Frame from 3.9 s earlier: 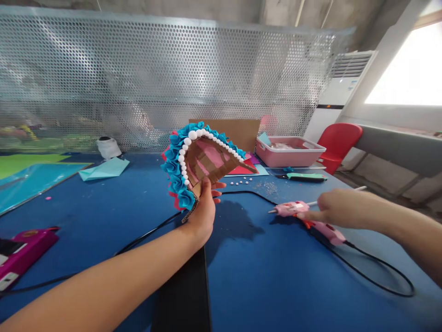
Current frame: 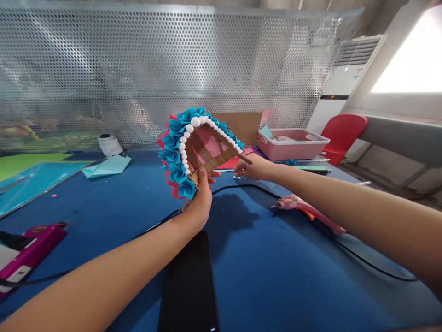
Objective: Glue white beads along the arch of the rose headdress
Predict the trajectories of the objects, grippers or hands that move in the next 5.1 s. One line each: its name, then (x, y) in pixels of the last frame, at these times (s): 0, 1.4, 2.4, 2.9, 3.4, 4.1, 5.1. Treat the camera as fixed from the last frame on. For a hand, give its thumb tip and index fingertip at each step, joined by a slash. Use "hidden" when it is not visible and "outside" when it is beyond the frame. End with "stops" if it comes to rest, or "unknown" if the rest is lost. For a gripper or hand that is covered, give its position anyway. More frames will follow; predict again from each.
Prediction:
blue and red rose cardboard headdress: (199, 150) (228, 154) (230, 155) (230, 153) (220, 153) (204, 155) (211, 152)
white bead: hidden (217, 189) (215, 191) (217, 193) (211, 188) (194, 182) (200, 186)
left hand: (201, 166)/(212, 171) (209, 177)/(213, 164) (207, 184)/(225, 185) (216, 186)/(221, 179) (218, 172)/(227, 179) (209, 171)/(220, 175) (215, 174)/(217, 169)
right hand: (236, 174)/(236, 173) (219, 192)/(221, 187) (219, 195)/(222, 181) (217, 200)/(223, 179) (240, 170)/(250, 171) (246, 174)/(250, 174) (218, 192)/(215, 188)

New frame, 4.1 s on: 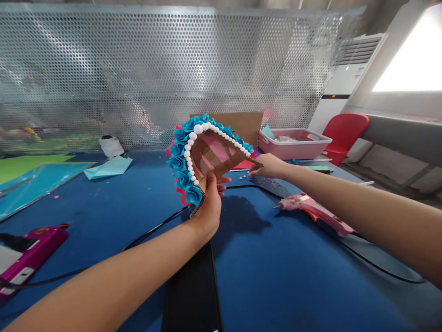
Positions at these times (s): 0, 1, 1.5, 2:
blue and red rose cardboard headdress: (206, 155) (213, 152) (219, 153) hidden
white bead: (196, 183) (202, 186) (207, 187) hidden
white bead: hidden (220, 190) (211, 195) (224, 277)
left hand: (211, 171)/(222, 175) (217, 174)/(220, 169) (214, 180)/(215, 169) unknown
right hand: (248, 174)/(252, 174) (221, 192)/(218, 187) (214, 198)/(212, 191) (233, 227)/(228, 224)

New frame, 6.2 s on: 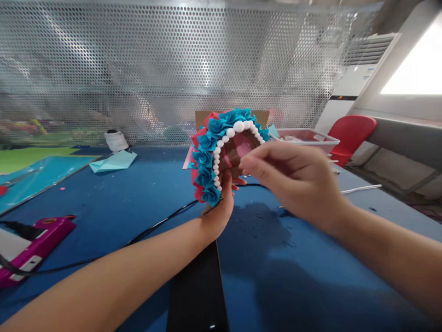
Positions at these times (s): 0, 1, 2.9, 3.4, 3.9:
blue and red rose cardboard headdress: (226, 148) (216, 149) (231, 149) (236, 151) (211, 153)
white bead: (218, 184) (205, 180) hidden hidden hidden
white bead: hidden hidden (221, 195) (225, 194) (207, 188)
left hand: (227, 170)/(236, 178) (220, 167)/(230, 174) (229, 181)/(224, 163) (236, 176)/(228, 161) (216, 170)/(227, 174)
right hand: (244, 160)/(244, 173) (246, 178)/(244, 177) (223, 200)/(225, 196) (225, 195)/(231, 192) (354, 39)/(316, 64)

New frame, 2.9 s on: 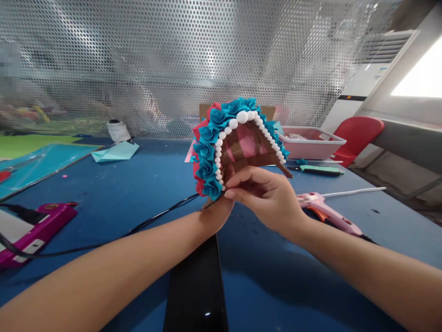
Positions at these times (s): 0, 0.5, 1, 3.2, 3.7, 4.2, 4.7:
blue and red rose cardboard headdress: (235, 143) (240, 145) (214, 147) hidden hidden (233, 142) (223, 141)
white bead: (224, 188) (227, 188) (209, 181) hidden hidden hidden hidden
white bead: hidden hidden hidden (220, 196) (224, 194) (223, 192) (216, 186)
left hand: (231, 175)/(227, 157) (239, 170)/(231, 155) (218, 164)/(229, 168) unknown
right hand: (225, 193)/(228, 189) (227, 188)/(234, 186) (382, 22)/(335, 51) (226, 194)/(227, 189) (231, 193)/(230, 189) (252, 208)/(244, 203) (264, 218)/(253, 218)

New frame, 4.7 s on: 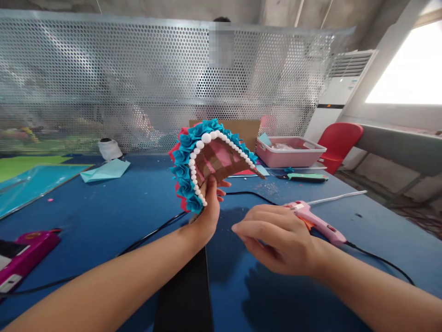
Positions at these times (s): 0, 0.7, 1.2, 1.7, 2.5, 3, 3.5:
right hand: (247, 236)/(235, 237) (244, 249)/(229, 252) (242, 261)/(225, 263) (240, 260)/(224, 262) (261, 189)/(261, 196) (239, 180)/(238, 175) (260, 143)/(259, 144)

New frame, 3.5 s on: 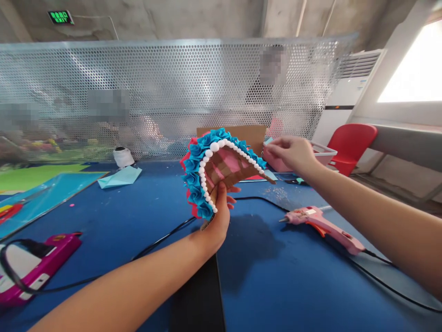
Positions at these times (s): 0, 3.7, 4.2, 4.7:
blue and red rose cardboard headdress: (221, 168) hidden hidden (230, 162)
white bead: (264, 144) (228, 215) (218, 208) (210, 203)
right hand: (268, 147)/(266, 148) (231, 219)/(228, 218) (229, 230)/(222, 215) (289, 217)/(278, 213)

